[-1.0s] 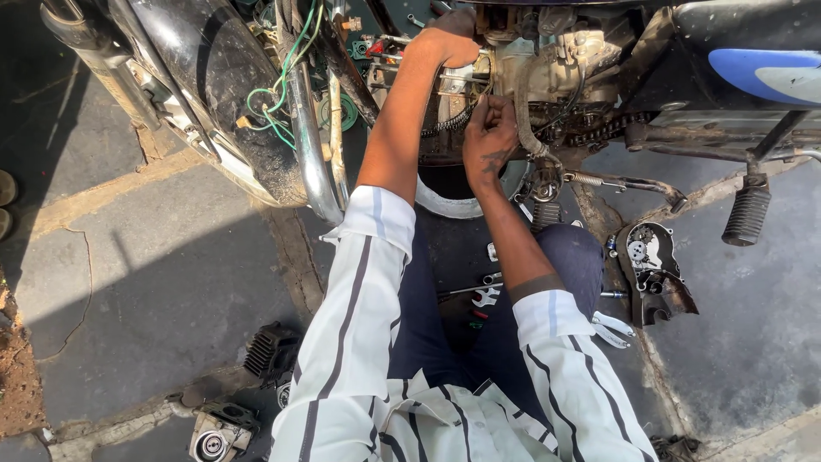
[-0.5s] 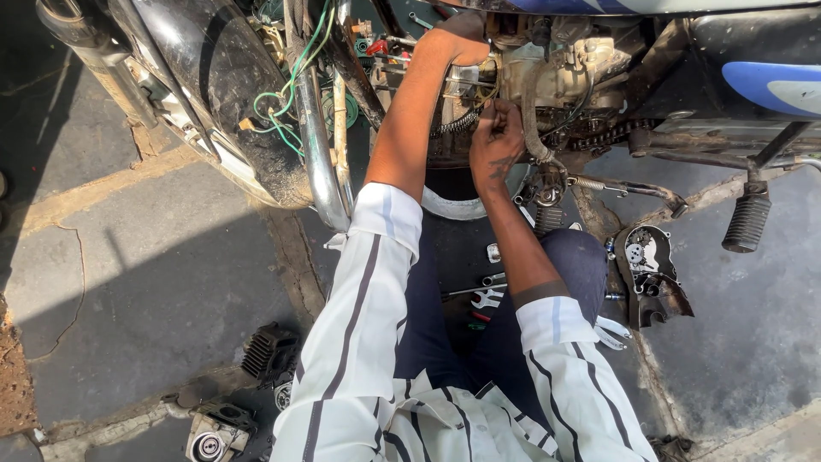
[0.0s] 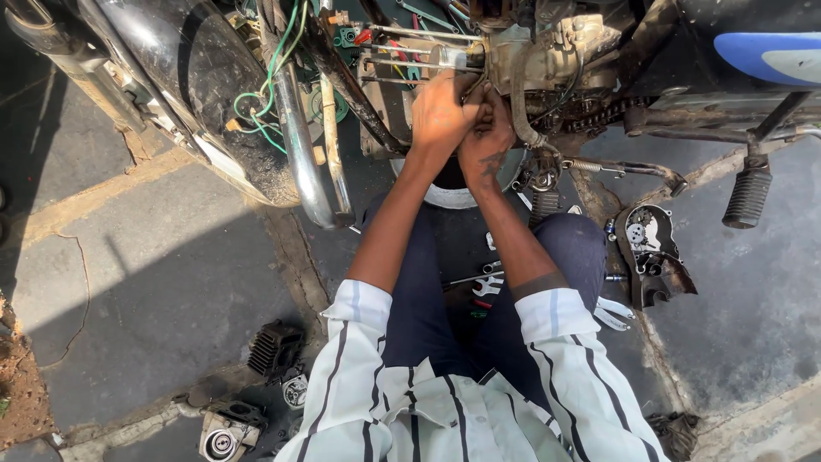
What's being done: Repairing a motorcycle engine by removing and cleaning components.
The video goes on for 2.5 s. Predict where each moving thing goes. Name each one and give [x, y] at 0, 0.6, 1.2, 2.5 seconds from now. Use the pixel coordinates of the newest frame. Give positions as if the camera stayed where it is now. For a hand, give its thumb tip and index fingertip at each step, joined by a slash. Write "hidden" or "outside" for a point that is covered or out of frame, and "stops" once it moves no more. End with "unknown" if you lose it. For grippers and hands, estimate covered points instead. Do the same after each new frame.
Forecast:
dirty beige engine hose: [518, 103] [518, 103] hidden [482, 104]
left hand: [487, 100]/[474, 76] [477, 70]/[468, 35] [471, 73]/[464, 53] [475, 79]/[466, 65]
right hand: [470, 99]/[486, 81] [463, 126]/[465, 113] [482, 78]/[487, 76] [494, 52]/[498, 48]

